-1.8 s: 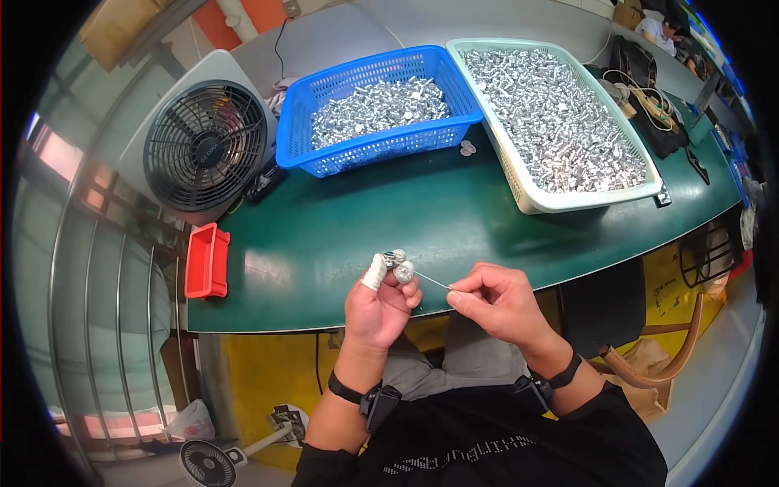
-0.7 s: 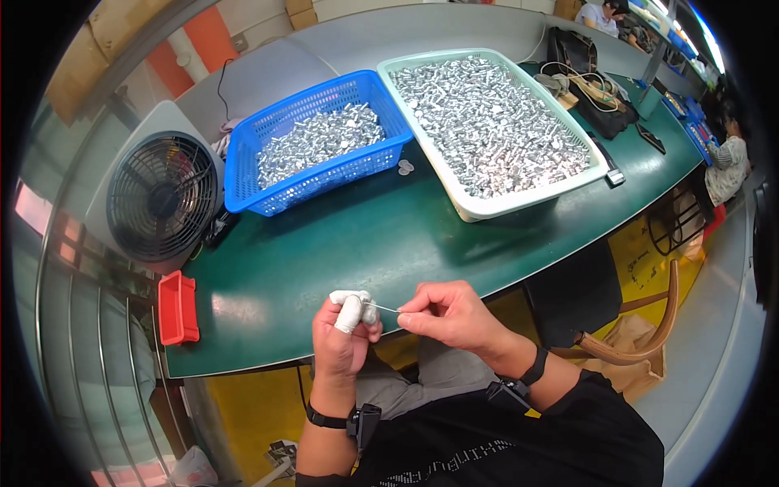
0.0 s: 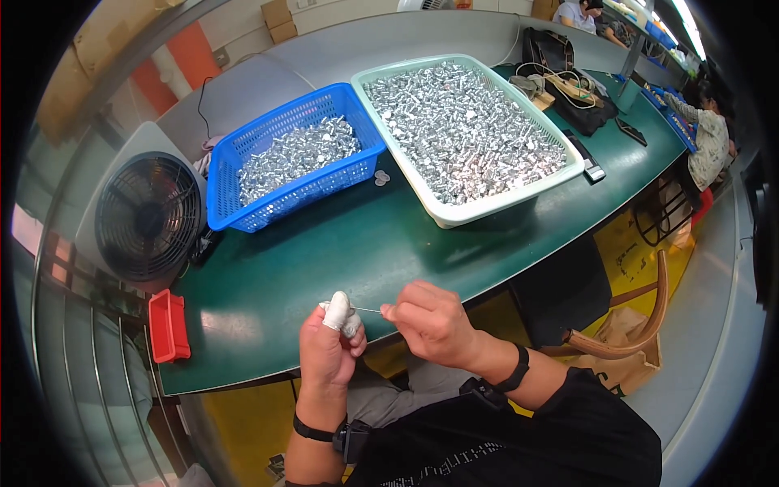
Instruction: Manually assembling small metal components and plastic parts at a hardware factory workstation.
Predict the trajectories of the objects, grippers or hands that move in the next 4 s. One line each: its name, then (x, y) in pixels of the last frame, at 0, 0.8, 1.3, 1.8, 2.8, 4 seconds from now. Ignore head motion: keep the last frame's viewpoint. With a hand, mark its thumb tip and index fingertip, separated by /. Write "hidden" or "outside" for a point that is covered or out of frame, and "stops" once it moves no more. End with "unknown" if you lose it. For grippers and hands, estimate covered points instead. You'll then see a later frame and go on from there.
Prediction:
long metal needle tool: (370, 310) (379, 306) (351, 319) (351, 320) (361, 319) (393, 269)
small silver metal part: (349, 309) (307, 304) (313, 309) (319, 308) (323, 308) (299, 288)
left hand: (338, 308)/(347, 303) (296, 309)/(302, 294) (299, 311)/(312, 298) (311, 315)/(316, 300) (321, 314)/(323, 300) (307, 297)/(307, 284)
right hand: (386, 318)/(388, 317) (403, 325)/(400, 320) (380, 332)/(380, 327) (376, 331)/(376, 330) (384, 326)/(380, 326) (420, 286)/(418, 281)

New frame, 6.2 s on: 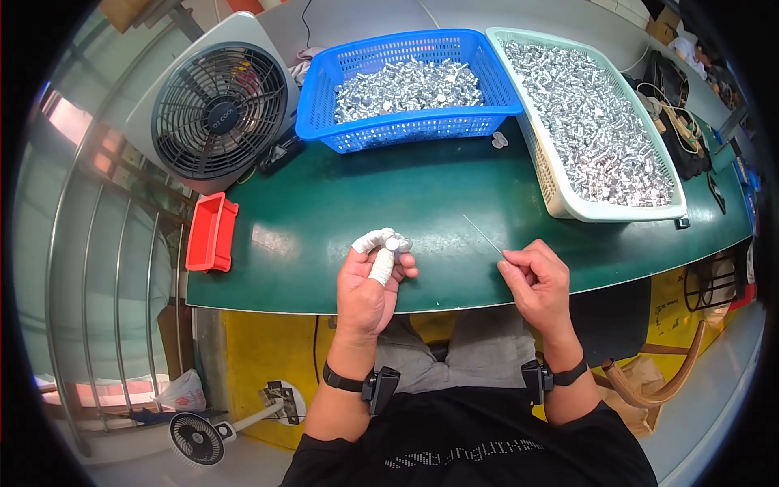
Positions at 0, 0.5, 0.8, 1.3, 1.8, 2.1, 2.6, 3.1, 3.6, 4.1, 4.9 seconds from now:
long metal needle tool: (487, 239) (488, 239) (487, 238) (483, 244) (461, 233) (460, 226) (484, 240) (479, 236) stops
small silver metal part: (392, 243) (391, 243) (391, 244) (408, 210) hidden hidden hidden hidden hidden hidden hidden
used white finger cot: hidden hidden hidden hidden hidden hidden hidden (514, 328) (493, 327) (484, 345) (464, 343)
left hand: (388, 254)/(388, 234) (387, 254)/(387, 232) (388, 255)/(388, 235) (405, 217)/(398, 190) (380, 181)/(380, 174) (399, 247)/(405, 244) (420, 301)/(433, 251) (480, 401)/(515, 322) (450, 404)/(498, 346) (454, 410)/(498, 349) (417, 408)/(469, 344)
right hand: (507, 266)/(507, 259) (506, 266)/(507, 259) (507, 266)/(507, 260) (505, 266)/(507, 261) (483, 252)/(487, 251) (478, 245)/(484, 240) (499, 267)/(514, 234) (495, 356)/(494, 303) (486, 352)/(479, 328) (482, 358)/(473, 344) (462, 355)/(453, 340)

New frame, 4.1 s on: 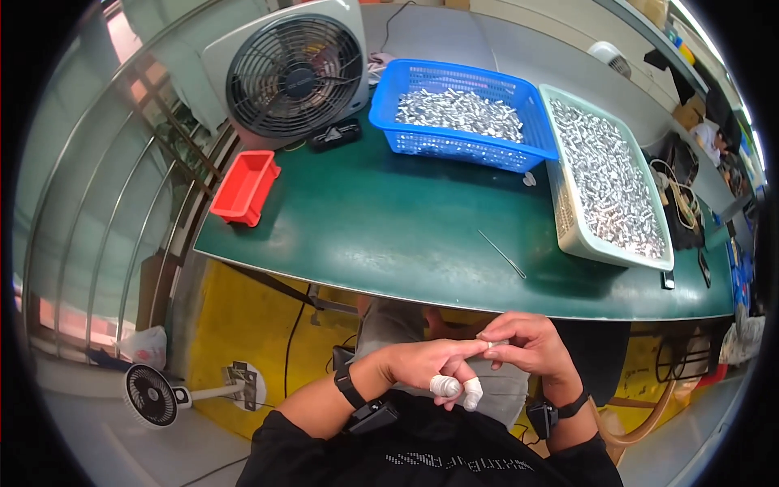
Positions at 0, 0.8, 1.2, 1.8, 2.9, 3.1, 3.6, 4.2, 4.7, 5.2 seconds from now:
used white finger cot: (493, 345) (475, 340) (428, 328) hidden hidden hidden hidden hidden hidden hidden
rolled white finger cot: (529, 179) (529, 179) (529, 179) (529, 179) (529, 179) (529, 179) (529, 179) (529, 179) (533, 180) (502, 247)
left hand: (463, 396)/(501, 353) (430, 389)/(477, 343) (379, 379)/(432, 331) (368, 268)/(362, 231) (329, 132)/(335, 120) (339, 129)/(347, 123) (353, 129)/(357, 128) (348, 140)/(350, 127) (416, 254)/(423, 246) (437, 266)/(440, 247)
right hand: (488, 357)/(484, 341) (470, 352)/(465, 337) (421, 344)/(411, 331) (375, 136)/(372, 119) (468, 257)/(466, 242) (490, 271)/(490, 258) (501, 272)/(501, 262) (525, 236)/(526, 220) (529, 197)/(525, 186) (511, 257)/(509, 248)

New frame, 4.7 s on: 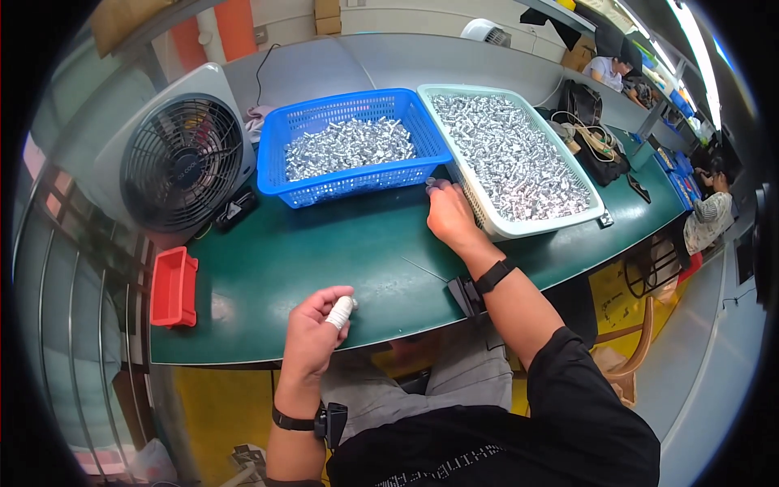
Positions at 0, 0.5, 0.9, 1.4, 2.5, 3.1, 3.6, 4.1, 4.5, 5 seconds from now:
rolled white finger cot: (438, 184) (425, 266) (419, 291) (409, 298) (420, 318) (421, 320) (445, 322) (438, 327) (435, 334) (426, 334)
left hand: (345, 303)/(350, 292) (369, 308)/(365, 288) (410, 312)/(404, 292) (403, 315)/(403, 298) (410, 327)/(422, 318) (413, 340)/(424, 315) (447, 364)/(438, 320) (437, 366)/(435, 331) (429, 357)/(432, 337) (420, 355)/(425, 338)
right hand: (439, 201)/(432, 192) (438, 271)/(433, 263) (430, 296)/(424, 283) (419, 307)/(414, 295) (422, 322)/(412, 307) (432, 327)/(420, 309) (437, 339)/(423, 321) (441, 339)/(429, 324) (438, 343)/(425, 333) (436, 340)/(432, 338)

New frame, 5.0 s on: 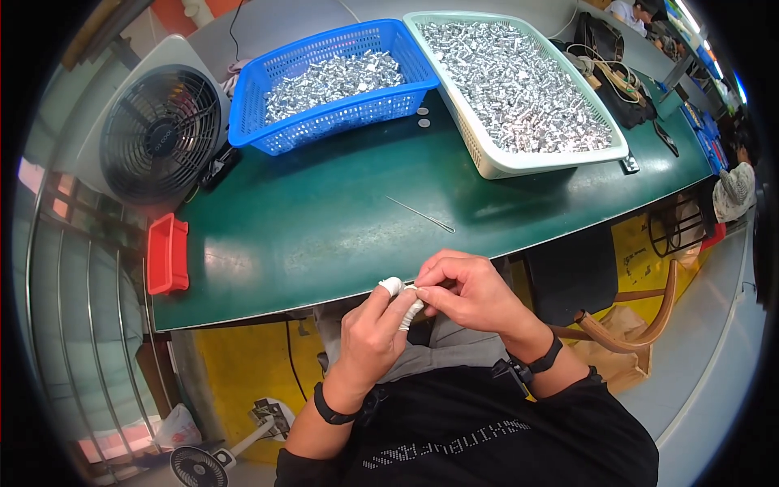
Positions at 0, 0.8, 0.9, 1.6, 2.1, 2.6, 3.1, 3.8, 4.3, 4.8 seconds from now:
rolled white finger cot: (409, 286) (412, 277) (411, 280) (406, 285) (403, 293) (402, 298) (405, 305) (406, 311) (404, 317) (406, 310)
left hand: (408, 309)/(411, 291) (408, 316)/(404, 292) (409, 313)/(407, 289) (395, 308)/(401, 287) (391, 305)/(399, 288) (392, 309)/(403, 299) (393, 310)/(405, 301) (393, 313)/(400, 309) (396, 316)/(408, 313) (399, 321)/(409, 311)
right hand: (424, 293)/(420, 290) (429, 281)/(430, 278) (427, 285)/(428, 282) (424, 289)/(424, 285) (417, 302)/(415, 294) (416, 302)/(410, 293) (419, 308)/(411, 299) (422, 312)/(416, 305) (415, 312)/(411, 311) (417, 309)/(412, 311)

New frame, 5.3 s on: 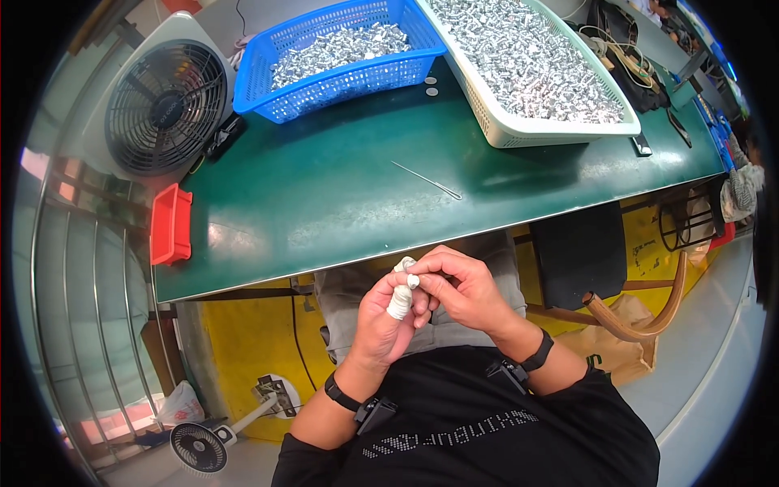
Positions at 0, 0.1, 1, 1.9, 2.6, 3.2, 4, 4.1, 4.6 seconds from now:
rolled white finger cot: (413, 281) (414, 280) (411, 283) (411, 280) (422, 293) (421, 293) (418, 262) (419, 259) (429, 261)
left hand: (406, 292)/(416, 280) (409, 294)/(415, 282) (414, 297)/(412, 283) (407, 291)/(412, 279) (414, 300)/(422, 292) (416, 305)/(425, 298) (397, 289)/(425, 263) (401, 297)/(424, 259) (434, 326)/(426, 259)
right hand: (423, 278)/(411, 273) (423, 279)/(410, 273) (421, 282)/(405, 280) (423, 278)/(417, 278) (430, 284)/(424, 289) (424, 282)/(420, 287) (421, 268)/(406, 272) stops

